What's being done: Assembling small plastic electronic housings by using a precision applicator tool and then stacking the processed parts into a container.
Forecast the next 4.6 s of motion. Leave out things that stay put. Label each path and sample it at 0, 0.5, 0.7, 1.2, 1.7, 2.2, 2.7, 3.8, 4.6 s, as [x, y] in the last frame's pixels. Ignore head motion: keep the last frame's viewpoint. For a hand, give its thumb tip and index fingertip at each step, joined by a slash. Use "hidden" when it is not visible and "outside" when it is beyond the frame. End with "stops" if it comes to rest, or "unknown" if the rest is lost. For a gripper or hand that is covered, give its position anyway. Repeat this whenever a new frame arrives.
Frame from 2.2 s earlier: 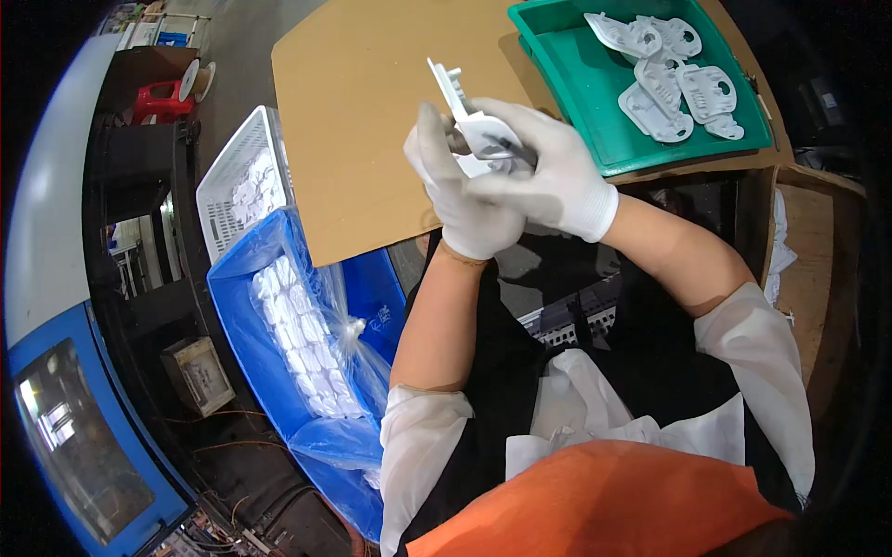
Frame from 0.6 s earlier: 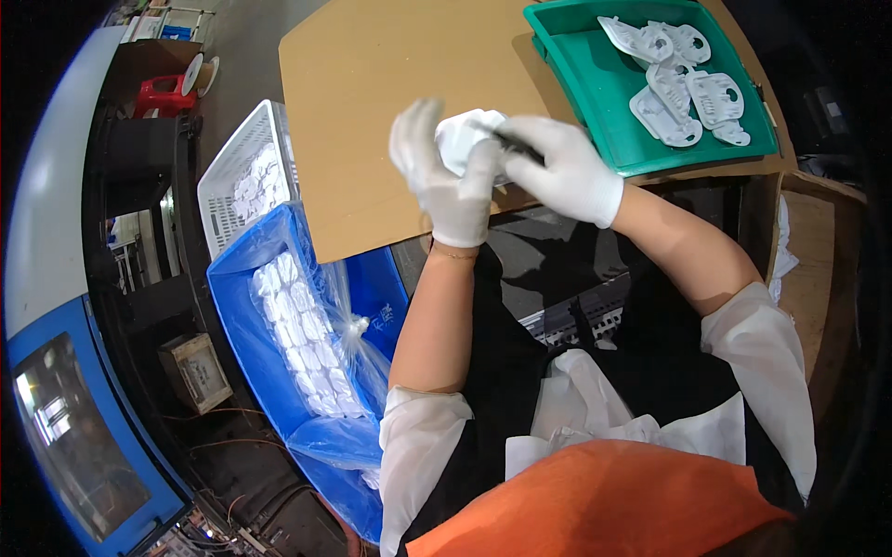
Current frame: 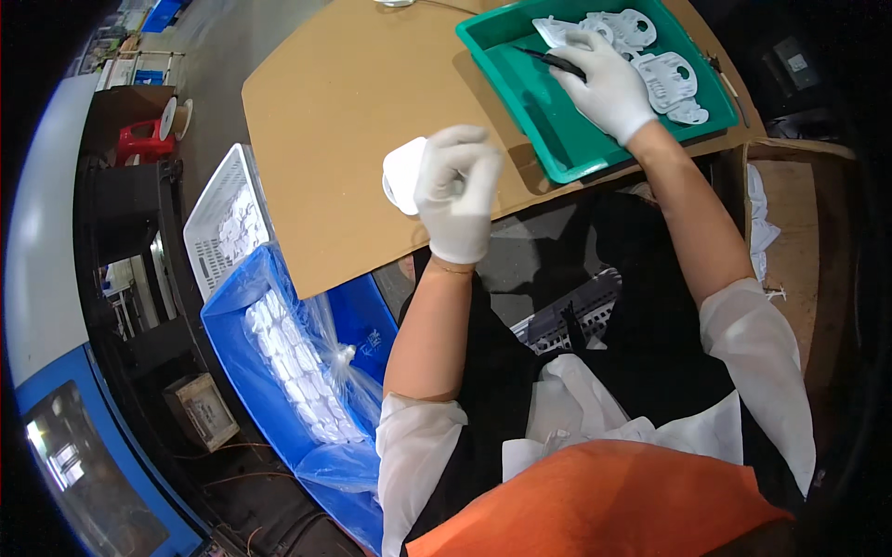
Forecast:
black precision knife: [555, 61] [634, 33] [606, 61] [532, 105] [535, 94] [485, 142] [476, 160] [476, 167] [585, 112]
white plastic housing: [562, 35] [562, 26] [522, 104] [480, 148] [490, 156] [460, 147] [456, 149] [467, 157] [499, 158]
left hand: [499, 162]/[492, 163] [549, 193]/[542, 165] [536, 183]/[495, 107] [489, 161]/[453, 141] [537, 205]/[448, 106] [507, 178]/[425, 114] [500, 172]/[427, 116] [497, 174]/[426, 124] [551, 186]/[470, 122]
right hand: [559, 74]/[561, 56] [586, 39]/[589, 3] [551, 98]/[533, 43] [515, 124]/[492, 91] [520, 133]/[483, 105] [524, 139]/[496, 111] [513, 157]/[486, 138] [517, 168]/[485, 155] [528, 135]/[526, 139]

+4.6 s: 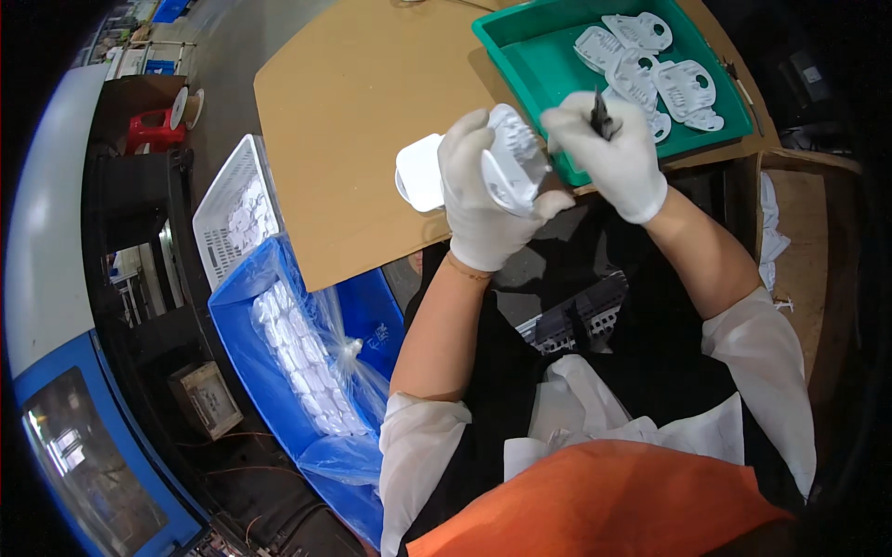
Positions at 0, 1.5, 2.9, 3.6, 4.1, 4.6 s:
black precision knife: [601, 116] [458, 120] [616, 48] [568, 225] [503, 147] [497, 164]
white plastic housing: [513, 160] [420, 170] [402, 181] stops
white plastic housing: [633, 78] [633, 78] [637, 75] [479, 154] [465, 162] [482, 164]
left hand: [564, 189]/[484, 122] [387, 175]/[401, 158] [526, 177]/[501, 140] [508, 197]/[462, 102] [509, 184]/[425, 107] [499, 176]/[445, 107]
right hand: [543, 136]/[540, 141] [451, 136]/[450, 125] [631, 68]/[633, 47] [526, 209]/[519, 204] [545, 158]/[513, 124] [537, 175]/[507, 142]

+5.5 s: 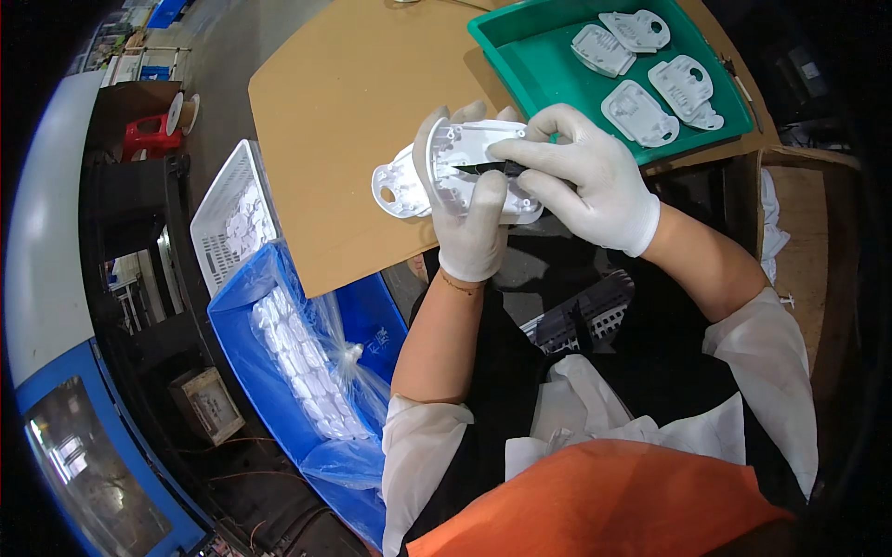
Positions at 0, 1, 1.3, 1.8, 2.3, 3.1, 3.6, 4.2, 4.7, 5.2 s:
black precision knife: [495, 168] [490, 164] [491, 166] [495, 166] [605, 148] [562, 167] [497, 126] [483, 116] [502, 104] [629, 87]
white plastic housing: [479, 168] [473, 169] [473, 169] [478, 166] [502, 168] [493, 177] [414, 159] [414, 174] stops
left hand: [498, 181]/[438, 114] [492, 172]/[431, 119] [493, 175]/[429, 119] [496, 175]/[418, 121] [556, 208]/[456, 111] [557, 211]/[442, 138] [325, 202]/[369, 164] [341, 186]/[386, 143] [340, 210]/[344, 176] [522, 189]/[491, 144]
right hand: [535, 181]/[505, 150] [528, 178]/[503, 146] [530, 179]/[505, 150] [532, 179]/[504, 149] [551, 147]/[547, 142] [505, 185]/[492, 158] [468, 124]/[455, 134] [462, 137]/[472, 142] [481, 124]/[483, 116] [629, 100]/[630, 82]

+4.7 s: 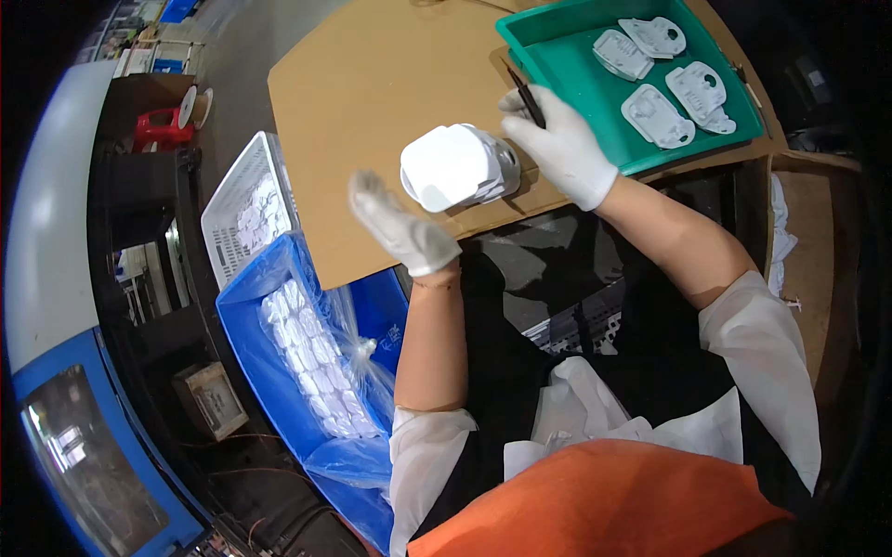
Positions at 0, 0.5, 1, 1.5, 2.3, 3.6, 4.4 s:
black precision knife: [528, 100] [645, 91] [619, 83] [575, 92] [562, 127] [551, 153] [562, 135]
white plastic housing: [656, 116] [647, 119] [586, 88] [579, 79] [542, 133] stops
left hand: [366, 196]/[368, 165] [550, 182]/[522, 135] [586, 164]/[583, 130] [577, 162]/[566, 126] [560, 170]/[486, 100] [565, 159]/[490, 106] [579, 158]/[499, 107]
right hand: [508, 118]/[509, 111] [646, 102]/[647, 85] [624, 114]/[610, 76] [582, 99]/[584, 87] [601, 136]/[574, 104] [596, 156]/[571, 139] [599, 145]/[577, 128]

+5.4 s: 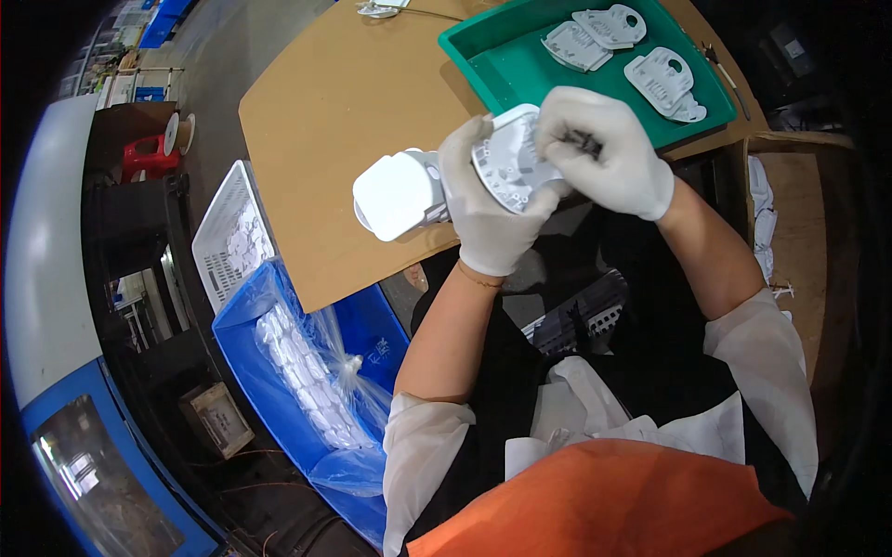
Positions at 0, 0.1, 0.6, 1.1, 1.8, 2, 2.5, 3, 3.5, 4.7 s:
black precision knife: [584, 143] [616, 147] [566, 136] [441, 170] [439, 178] [436, 183] [553, 57] [611, 61] [619, 44] [481, 183]
white plastic housing: [513, 159] [505, 155] [459, 189] [372, 204] [378, 201] stops
white plastic housing: [659, 77] [659, 77] [659, 77] [659, 77] [659, 77] [659, 77] [659, 77] [653, 62] [615, 43] [464, 167]
left hand: [555, 181]/[480, 125] [559, 188]/[451, 127] [477, 230]/[382, 160] [344, 209]/[327, 187] [349, 206]/[345, 183] [345, 207]/[344, 182] [326, 223]/[318, 203] [516, 216]/[498, 178] [551, 186]/[529, 136] [516, 194]/[419, 129]
right hand: [559, 154]/[560, 150] [575, 168]/[588, 167] [527, 159]/[518, 139] [433, 181]/[418, 148] [431, 188]/[419, 148] [432, 193]/[421, 149] [544, 67]/[546, 49] [633, 77]/[628, 67] [614, 57]/[615, 50] [534, 187]/[501, 165]

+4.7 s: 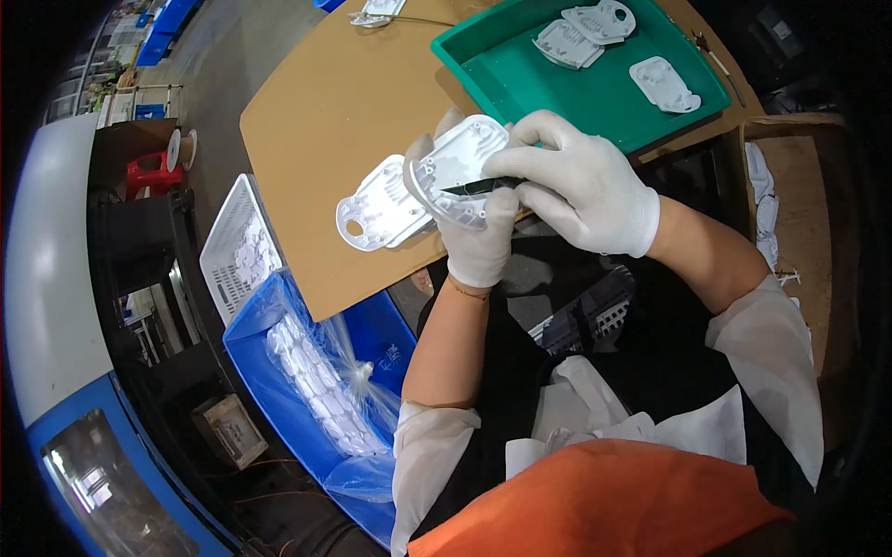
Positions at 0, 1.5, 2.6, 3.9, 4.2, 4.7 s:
black precision knife: [481, 185] [482, 183] [507, 184] [535, 192] [574, 150] [537, 109]
white plastic housing: [461, 170] [471, 168] [477, 168] [518, 184] [541, 201] [482, 201]
left hand: [515, 194]/[418, 135] [500, 184]/[433, 140] [530, 190]/[427, 139] [564, 223]/[513, 143] [563, 234]/[523, 146] [462, 227]/[468, 141]
right hand: [533, 187]/[499, 166] [533, 185]/[507, 167] [549, 184]/[520, 174] [551, 190]/[525, 172] [546, 158]/[542, 151] [559, 120]/[559, 151]

